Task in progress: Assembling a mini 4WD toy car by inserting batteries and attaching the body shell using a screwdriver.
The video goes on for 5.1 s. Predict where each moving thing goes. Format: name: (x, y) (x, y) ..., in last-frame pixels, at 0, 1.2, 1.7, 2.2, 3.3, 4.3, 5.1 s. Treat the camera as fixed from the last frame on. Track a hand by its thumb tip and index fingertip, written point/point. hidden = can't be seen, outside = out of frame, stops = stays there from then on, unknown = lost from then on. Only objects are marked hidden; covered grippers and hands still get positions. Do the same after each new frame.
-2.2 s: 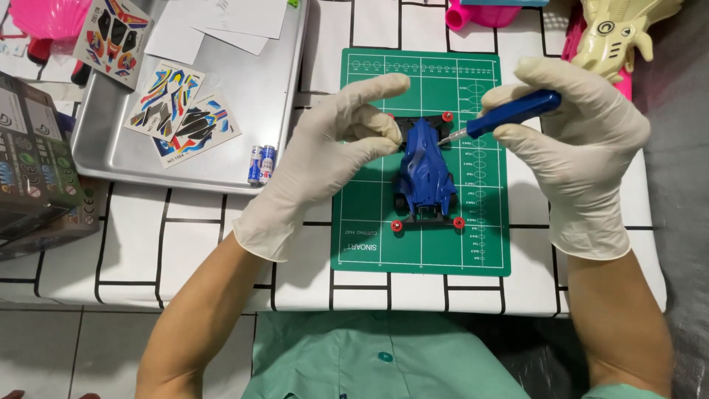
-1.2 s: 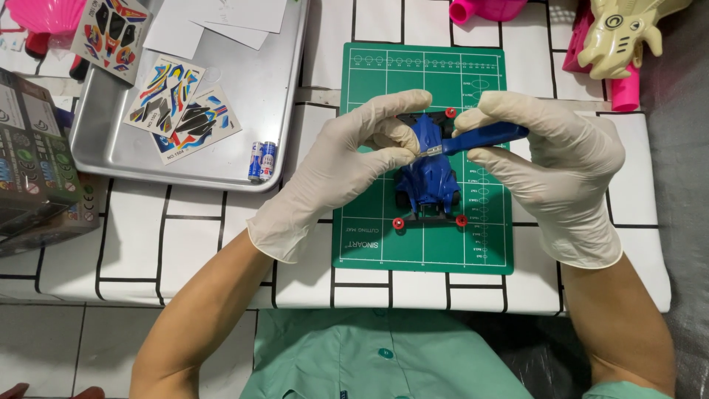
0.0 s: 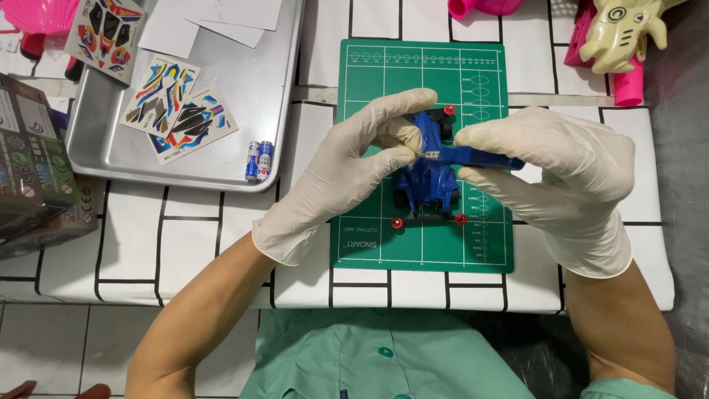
blue-handled screwdriver: (474, 157) (487, 144) (484, 145) (489, 141) (498, 217) (485, 219) (488, 220)
left hand: (412, 152)/(429, 97) (422, 158)/(425, 99) (423, 158)/(423, 104) (425, 166)/(423, 103) (437, 193)/(443, 157) stops
right hand: (451, 154)/(481, 130) (466, 144)/(483, 119) (458, 144)/(482, 119) (469, 146)/(487, 114) (496, 215)/(503, 188) (502, 212)/(481, 196) (479, 223)/(490, 201)

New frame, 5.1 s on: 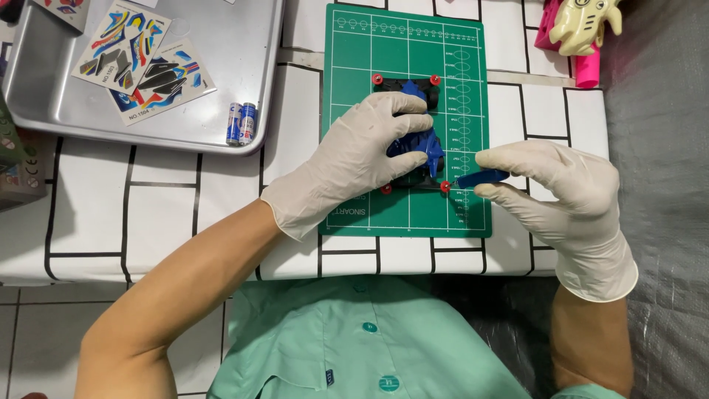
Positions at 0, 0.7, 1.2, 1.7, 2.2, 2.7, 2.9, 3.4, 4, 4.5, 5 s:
blue-handled screwdriver: (480, 178) (474, 177) (469, 180) (466, 181) (467, 180) (467, 179) (470, 181) (471, 181) (473, 184) (550, 122) (527, 61)
left hand: (425, 159)/(432, 122) (425, 158)/(431, 121) (426, 159)/(431, 122) (424, 158)/(431, 121) (425, 159)/(431, 121) (425, 158)/(431, 120) (425, 158)/(431, 121) (425, 158)/(430, 121) (425, 158)/(431, 120) (425, 158)/(430, 120) (414, 129)/(417, 94)
right hand: (470, 183)/(483, 160) (483, 172)/(480, 151) (471, 176)/(467, 160) (470, 170)/(469, 162) (478, 171)/(475, 159) (477, 170)/(472, 158) (467, 185)/(471, 158) (467, 174)/(473, 156) (472, 178)/(474, 160) (555, 121)/(579, 101) (530, 63)/(543, 57)

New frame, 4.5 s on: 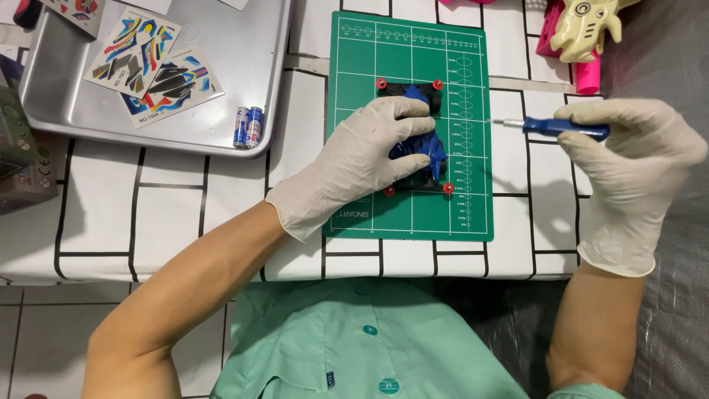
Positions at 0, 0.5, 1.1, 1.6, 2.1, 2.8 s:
blue-handled screwdriver: (551, 126) (528, 67) (515, 82) (524, 84) stops
left hand: (427, 162)/(433, 124) (417, 132)/(421, 99) (405, 127)/(388, 128) (408, 138)/(383, 106) (413, 149)/(386, 84) (418, 138)/(398, 104)
right hand: (555, 126)/(579, 107) (531, 69)/(544, 63) (519, 94)/(525, 94) (443, 152)/(460, 129) (437, 167)/(450, 133) (442, 140)/(467, 124)

